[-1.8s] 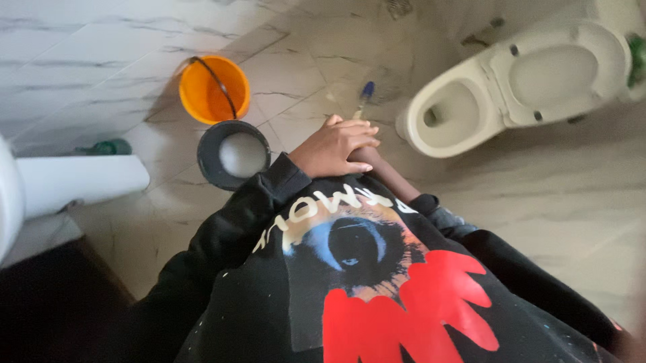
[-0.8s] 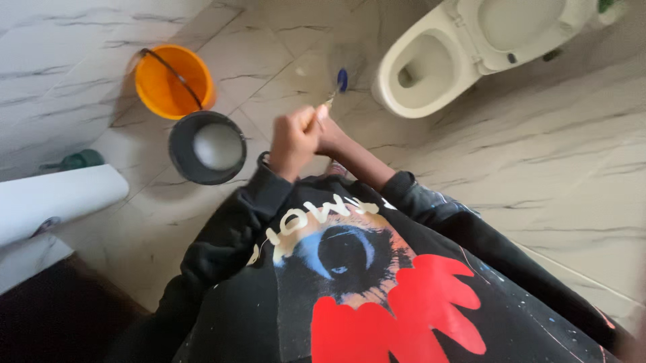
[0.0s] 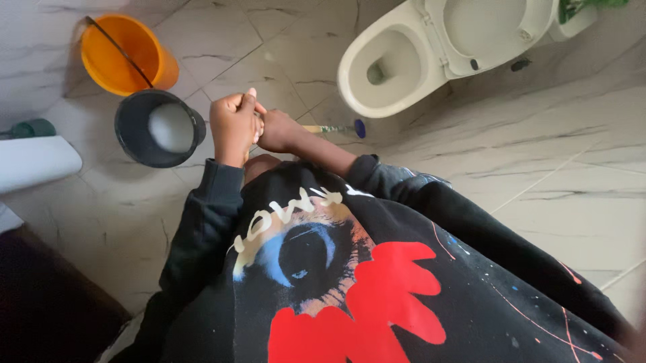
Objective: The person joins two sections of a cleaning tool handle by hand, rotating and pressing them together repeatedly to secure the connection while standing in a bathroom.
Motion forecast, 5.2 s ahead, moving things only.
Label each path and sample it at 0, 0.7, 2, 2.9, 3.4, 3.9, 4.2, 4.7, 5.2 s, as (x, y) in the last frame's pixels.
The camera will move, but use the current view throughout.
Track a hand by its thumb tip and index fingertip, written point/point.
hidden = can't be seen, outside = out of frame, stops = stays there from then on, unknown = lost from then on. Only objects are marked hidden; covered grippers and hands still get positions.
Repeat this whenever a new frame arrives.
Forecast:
long-handled brush with blue head: (314, 129) (329, 133) (306, 131) (322, 131) (283, 135) (267, 139) (284, 135) (321, 135) (291, 130)
left hand: (254, 88)/(261, 113) (273, 111)/(278, 131) (267, 96)/(264, 116) (256, 109)/(264, 124) (228, 96)/(232, 114) (236, 111)/(228, 121) (228, 92)/(227, 107) (265, 89)/(266, 103) (279, 96)/(283, 109)
right hand: (253, 137)/(261, 134) (274, 148)/(281, 142) (262, 132)/(269, 127) (287, 147)/(286, 143) (242, 137)/(244, 134) (219, 134)/(214, 116) (229, 126)/(240, 132) (268, 131)/(273, 129) (285, 137)/(284, 131)

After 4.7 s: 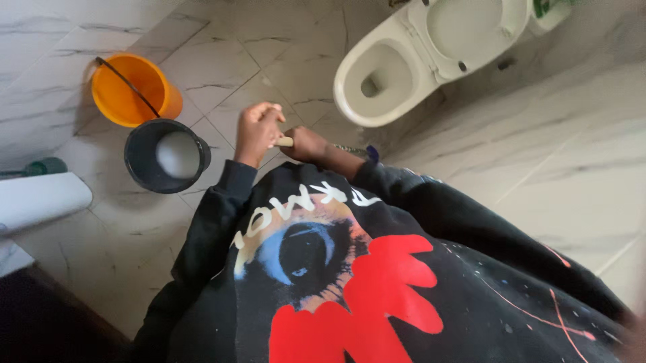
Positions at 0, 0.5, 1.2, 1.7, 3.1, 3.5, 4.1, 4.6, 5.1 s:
long-handled brush with blue head: (333, 147) (303, 145) (340, 153) (309, 150) (322, 152) (292, 151) (271, 157) (273, 156) (269, 143)
left hand: (277, 107)/(279, 120) (292, 112)/(296, 124) (297, 155)/(293, 164) (278, 183)/(265, 189) (275, 152)/(281, 163) (242, 151)/(248, 162) (205, 152)/(213, 166) (217, 153)/(223, 164) (218, 140)/(226, 148)
right hand: (280, 148)/(285, 146) (298, 153)/(296, 147) (308, 167)/(313, 162) (287, 170)/(297, 160) (290, 174)/(295, 166) (263, 168)/(268, 164) (247, 173)/(250, 172) (246, 173)/(249, 167) (238, 161)/(242, 147)

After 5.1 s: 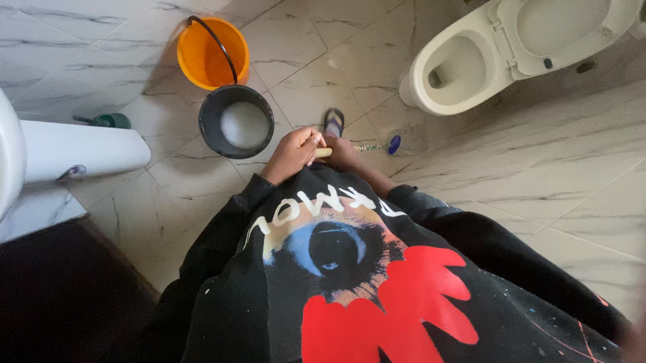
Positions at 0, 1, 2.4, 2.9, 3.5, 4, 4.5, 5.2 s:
long-handled brush with blue head: (355, 148) (392, 12) (311, 53) (311, 83) (314, 86) (309, 79) (279, 75) (308, 66)
left hand: (318, 136)/(321, 146) outside (285, 70)/(285, 73) (272, 89)/(276, 95) (256, 94)/(259, 100) (239, 70)/(245, 79) (213, 72)/(220, 81) (291, 61)/(290, 63)
right hand: (313, 158)/(317, 145) (334, 42)/(330, 33) (279, 92)/(276, 86) (286, 115)/(289, 112) (280, 119)/(283, 111) (279, 105)/(285, 99) (249, 101)/(253, 94) (278, 83)/(282, 78)

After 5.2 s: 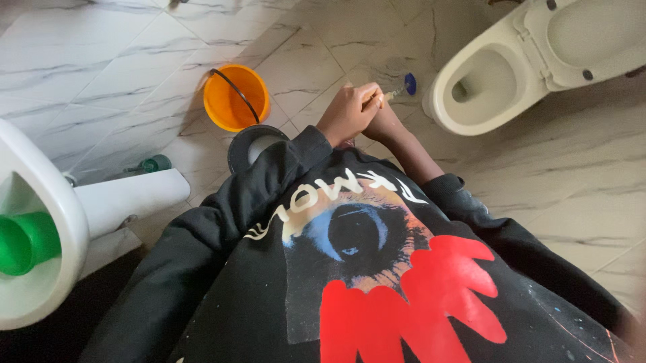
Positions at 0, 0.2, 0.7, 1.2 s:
long-handled brush with blue head: (387, 97) (395, 95) (407, 94) (481, 63)
left hand: (380, 97)/(376, 98) (391, 98)/(386, 102) (361, 132)/(363, 135) (441, 95)/(446, 93)
right hand: (351, 115)/(354, 110) (352, 118)/(356, 113) (347, 152)/(345, 145) (419, 99)/(428, 88)

